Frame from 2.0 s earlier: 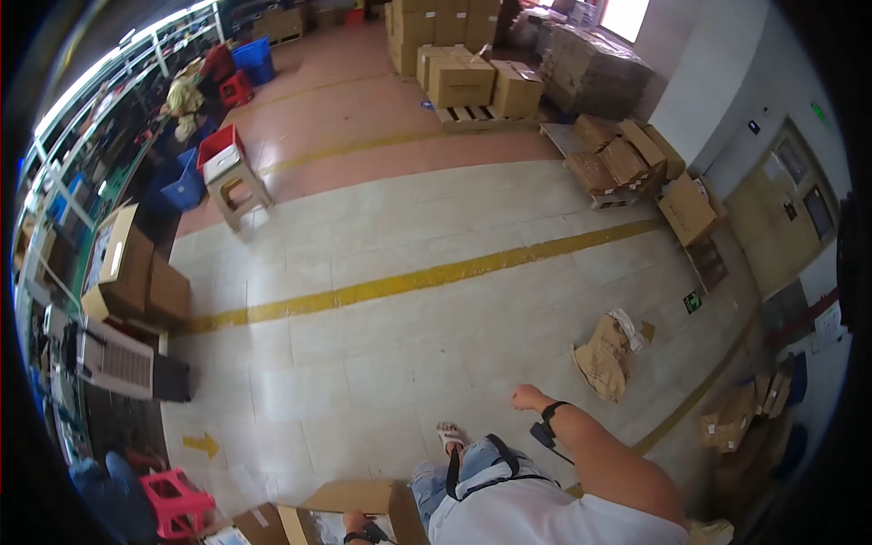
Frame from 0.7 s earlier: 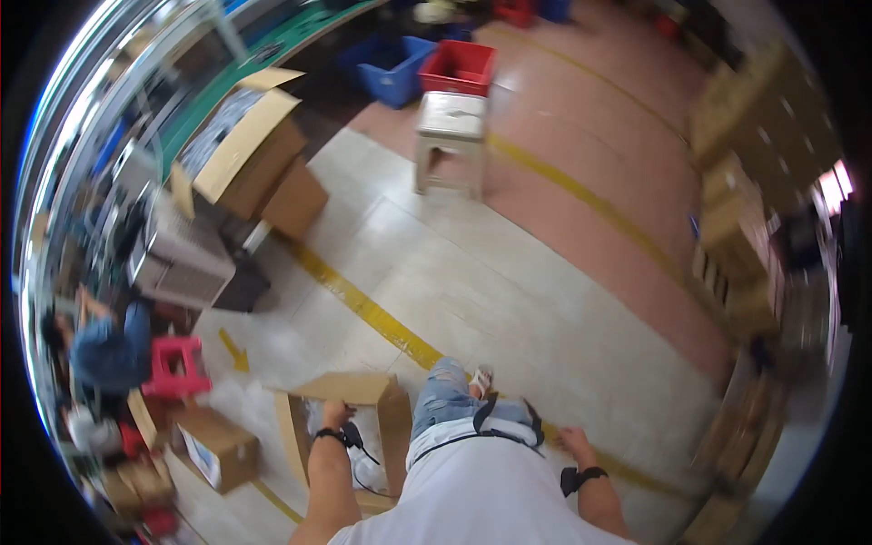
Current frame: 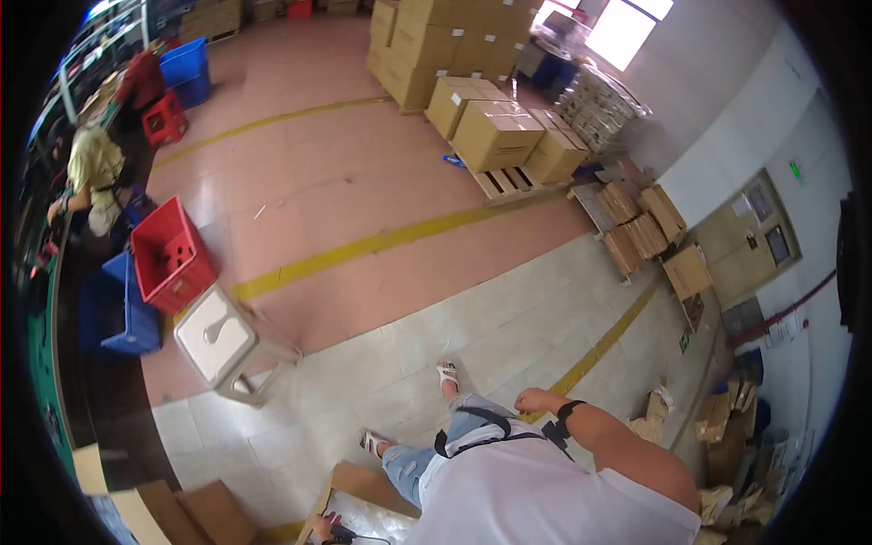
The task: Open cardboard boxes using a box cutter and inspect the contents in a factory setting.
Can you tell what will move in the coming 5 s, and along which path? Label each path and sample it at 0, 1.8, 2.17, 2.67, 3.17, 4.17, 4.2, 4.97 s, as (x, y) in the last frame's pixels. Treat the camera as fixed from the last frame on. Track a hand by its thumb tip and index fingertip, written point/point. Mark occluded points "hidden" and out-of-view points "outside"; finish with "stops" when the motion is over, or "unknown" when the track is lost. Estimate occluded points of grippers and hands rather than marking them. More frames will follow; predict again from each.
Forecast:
open cardboard box of clear plastic bags: (361, 515) hidden (362, 497) stops
left hand: (324, 494)/(326, 495) (495, 207)/(494, 217) (555, 202)/(556, 214) (564, 203)/(565, 216) (584, 253)/(584, 262) (549, 278)/(549, 281) (546, 283)/(546, 286) (415, 318)/(416, 324)
right hand: (513, 404)/(515, 408) (572, 160)/(568, 161) (584, 141)/(584, 143) (559, 151)/(560, 154) (514, 143)/(513, 133) (544, 195)/(541, 198) (526, 185)/(523, 190) (515, 207)/(515, 209)

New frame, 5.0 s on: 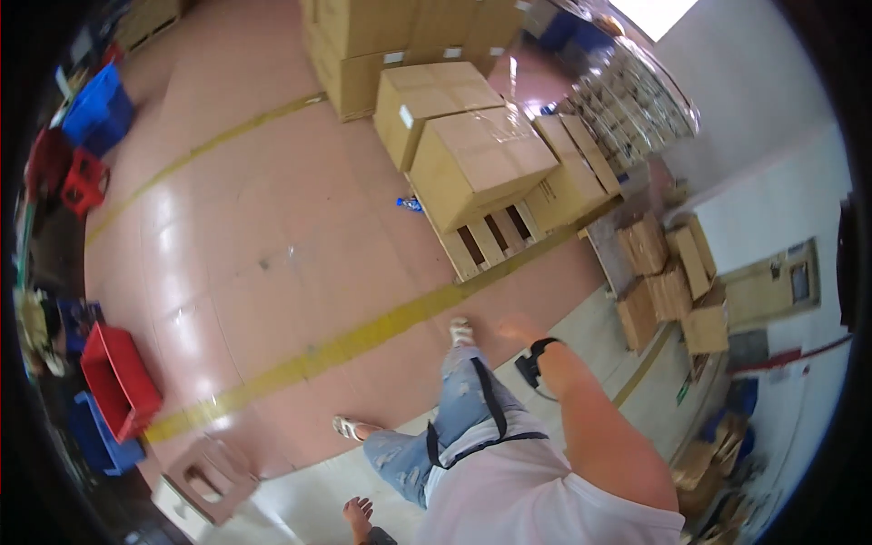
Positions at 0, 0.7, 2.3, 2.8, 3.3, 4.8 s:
taped cardboard box: (480, 163) (465, 161) (469, 178) stops
left hand: (353, 499)/(356, 497) (410, 242)/(390, 243) (459, 288)/(451, 283) (465, 536)/(466, 536) (458, 497)/(461, 489) unknown
right hand: (488, 334)/(489, 331) (518, 165)/(525, 166) (547, 196)/(548, 197) (496, 312)/(495, 312) (289, 365)/(289, 360) (169, 520)/(174, 517)

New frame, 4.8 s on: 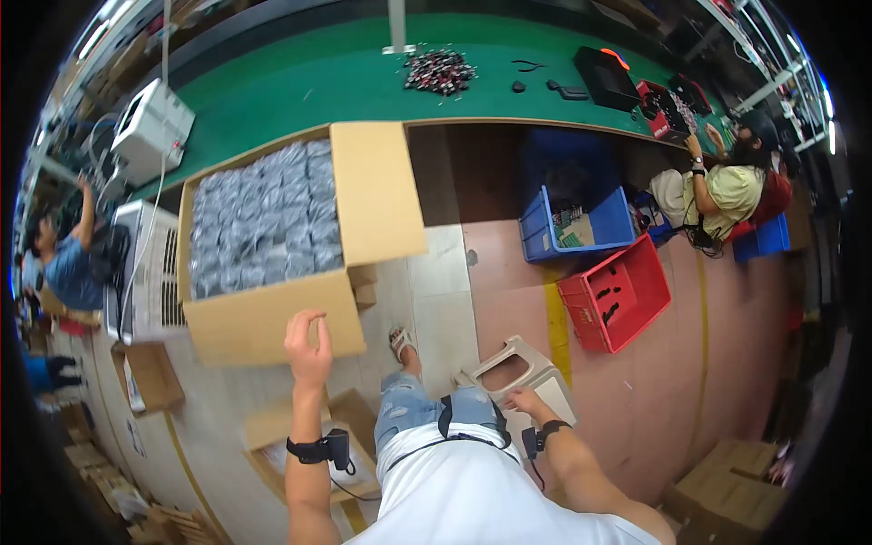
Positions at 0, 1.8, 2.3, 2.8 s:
left hand: (319, 319)/(319, 312) (311, 185)/(315, 159) (453, 185)/(422, 144) (376, 249)/(383, 233)
right hand: (504, 395)/(502, 398) (458, 231)/(456, 232) (504, 120)/(506, 112) (496, 332)/(496, 337)

